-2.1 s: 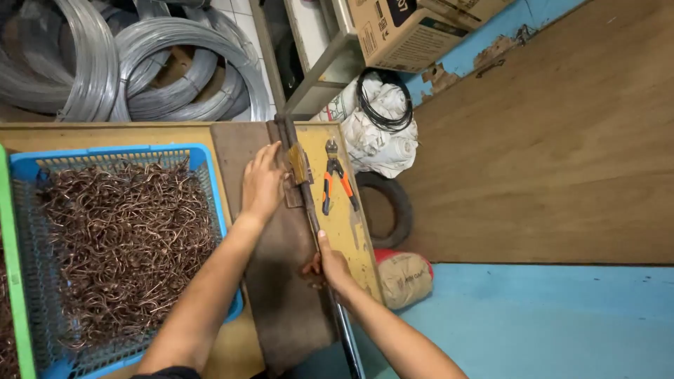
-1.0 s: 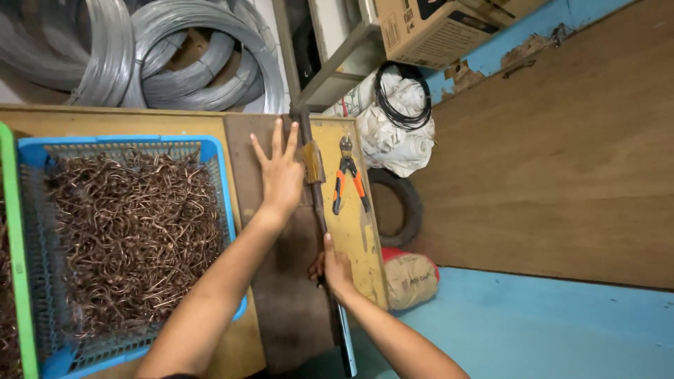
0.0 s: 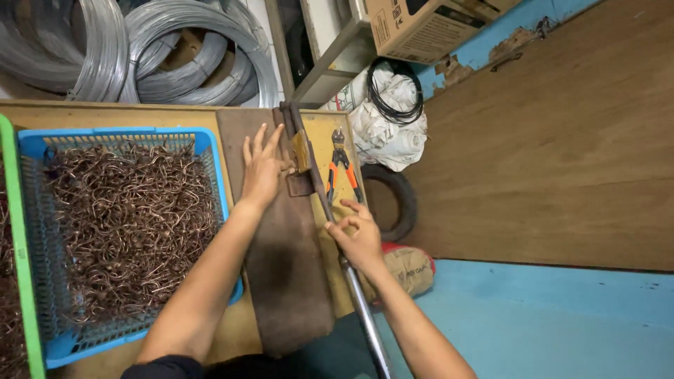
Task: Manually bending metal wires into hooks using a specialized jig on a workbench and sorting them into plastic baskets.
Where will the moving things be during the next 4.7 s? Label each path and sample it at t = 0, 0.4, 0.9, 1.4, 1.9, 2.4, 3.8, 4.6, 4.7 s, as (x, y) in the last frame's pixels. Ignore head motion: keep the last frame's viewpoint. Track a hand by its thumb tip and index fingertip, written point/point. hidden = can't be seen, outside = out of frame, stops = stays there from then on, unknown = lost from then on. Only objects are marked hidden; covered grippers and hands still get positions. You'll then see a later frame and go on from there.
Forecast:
metal bending jig lever: (335, 234) (337, 232) (318, 236) (311, 229) (311, 229) (311, 229) (311, 229) (319, 234) (321, 234)
short copper wire piece: (292, 168) (295, 190) (269, 196) (187, 212) (171, 196) hidden hidden hidden hidden
short copper wire piece: hidden hidden hidden hidden hidden hidden (155, 215) (273, 177) (276, 175)
left hand: (298, 165)/(295, 134) (287, 193)/(288, 189) (254, 202)/(254, 198) (169, 222)/(169, 218) (147, 206)/(141, 200) outside (126, 239)/(132, 230) (255, 185)/(255, 182) (258, 183)/(259, 181)
right hand: (328, 226)/(337, 232) (330, 227)/(338, 230) (314, 235)/(321, 238) (197, 204)/(196, 194) (187, 188)/(202, 183) (18, 229)/(21, 224) (177, 204)/(188, 203) (313, 223)/(325, 223) (312, 229)/(325, 227)

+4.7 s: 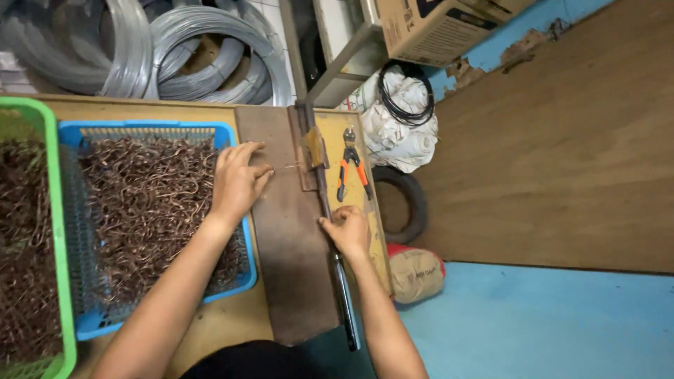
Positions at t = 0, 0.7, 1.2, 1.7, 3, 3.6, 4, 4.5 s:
metal bending jig lever: (330, 226) (361, 218) (354, 221) (340, 228) (333, 226) stops
short copper wire piece: (288, 166) (296, 158) (304, 158) (306, 155) hidden hidden hidden hidden
left hand: (271, 174)/(271, 172) (285, 166)/(288, 163) (296, 162)/(297, 162) (304, 156)/(305, 155) (309, 158)/(308, 153) (311, 160)/(308, 156) stops
right hand: (321, 222)/(334, 221) (347, 205)/(361, 209) (342, 216)/(354, 217) (330, 221)/(343, 225) (329, 204)/(321, 242) stops

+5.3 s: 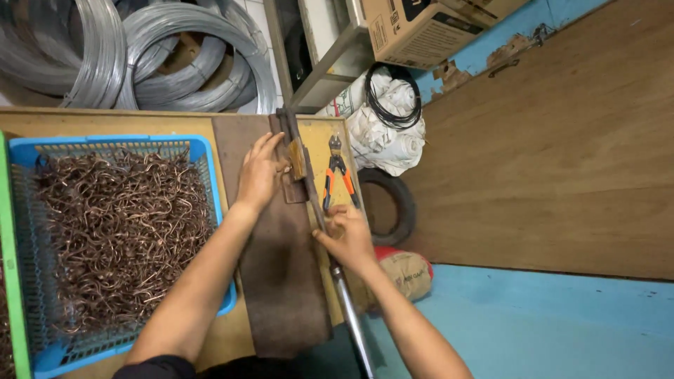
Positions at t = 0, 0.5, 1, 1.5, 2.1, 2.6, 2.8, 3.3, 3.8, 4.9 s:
metal bending jig lever: (325, 240) (344, 231) (320, 243) (303, 241) stops
short copper wire piece: (289, 168) (297, 188) (280, 203) (259, 221) (162, 228) hidden hidden hidden hidden hidden
left hand: (283, 169)/(286, 163) (289, 191)/(290, 186) (271, 205)/(270, 200) (245, 225)/(249, 221) (153, 234)/(153, 229) outside/(5, 283) outside outside outside outside
right hand: (316, 234)/(333, 236) (329, 219)/(345, 221) (312, 239)/(327, 240) (269, 219)/(271, 198) (176, 233)/(168, 229) (34, 246)/(22, 239) outside outside outside outside/(17, 246)

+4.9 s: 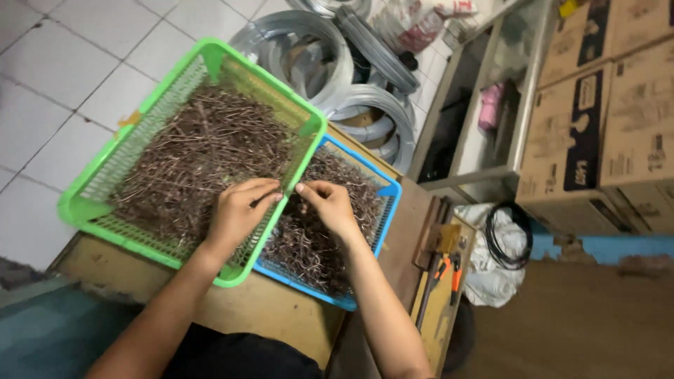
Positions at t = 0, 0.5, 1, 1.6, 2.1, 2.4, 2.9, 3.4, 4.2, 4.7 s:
metal bending jig lever: (427, 293) (427, 293) (427, 293) (437, 307) (474, 315) (469, 315) (444, 314) (437, 316) (436, 309) (426, 308)
short copper wire piece: (290, 192) (364, 221) (418, 237) (427, 234) (421, 240) (431, 238) (437, 241) (440, 241) hidden hidden
left hand: (279, 197)/(281, 185) (357, 226)/(361, 224) (410, 234)/(410, 232) (420, 234)/(420, 231) (414, 236)/(415, 234) (424, 238)/(426, 234) (432, 241)/(434, 238) (438, 242)/(437, 240) stops
right hand: (299, 187)/(300, 188) (370, 222)/(367, 224) (444, 280)/(455, 277) (427, 290)/(432, 296) (457, 286)/(462, 292) (455, 288)/(459, 293) (436, 290)/(440, 298) (447, 286)/(407, 289) (442, 285)/(419, 309) (431, 287)/(410, 310)

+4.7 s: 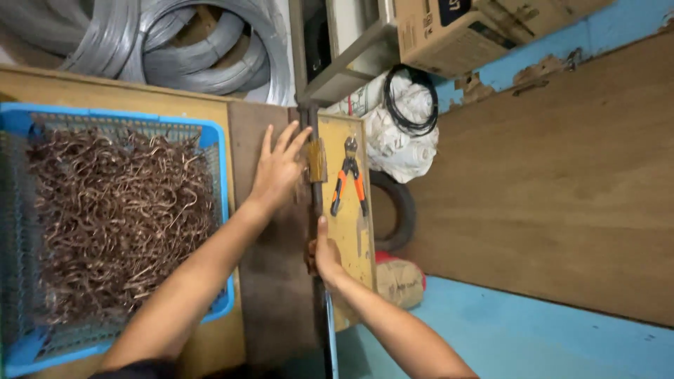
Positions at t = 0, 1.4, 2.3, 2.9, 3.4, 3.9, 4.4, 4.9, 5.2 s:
metal bending jig lever: (321, 248) (320, 243) (362, 246) (351, 251) (326, 254) stops
short copper wire piece: hidden hidden (310, 183) (311, 187) (300, 246) (167, 322) hidden hidden hidden
left hand: (305, 168)/(303, 169) (305, 168)/(303, 165) (303, 186)/(304, 180) (299, 188)/(298, 187) (289, 253)/(289, 249) (165, 316)/(169, 314) (101, 294)/(99, 286) outside outside
right hand: (321, 219)/(309, 255) (319, 221)/(315, 237) (343, 216)/(351, 222) (337, 220)/(344, 225) (319, 229)/(332, 233) (302, 236)/(315, 221) (159, 299)/(131, 286) outside outside

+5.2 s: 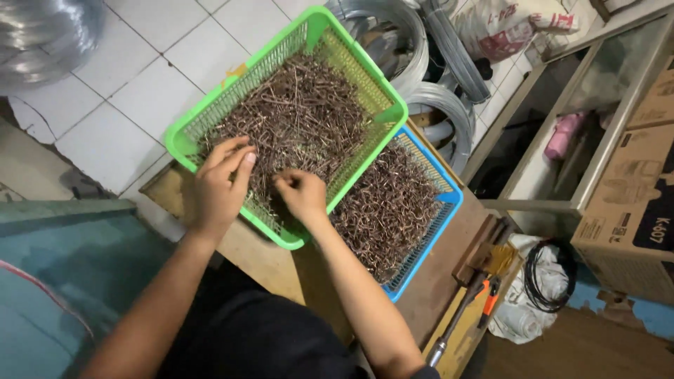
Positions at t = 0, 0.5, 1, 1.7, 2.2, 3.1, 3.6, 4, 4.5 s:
metal bending jig lever: (453, 320) (453, 320) (453, 320) (453, 320) (446, 318) (492, 347) (492, 343) (503, 343) (491, 339)
short copper wire piece: hidden (324, 189) (395, 228) (472, 271) (481, 247) (459, 254) (474, 254) stops
left hand: (250, 154)/(254, 148) (309, 194)/(314, 186) (388, 226)/(393, 224) (462, 262)/(466, 262) (471, 242)/(472, 243) (450, 251)/(453, 237) (470, 253)/(468, 252) stops
right hand: (275, 180)/(278, 179) (340, 188)/(335, 189) (402, 234)/(393, 235) (474, 293)/(467, 292) (434, 324)/(439, 334) (483, 342)/(489, 357) (481, 345)/(485, 358) (492, 344)/(496, 358) (479, 342)/(484, 356)

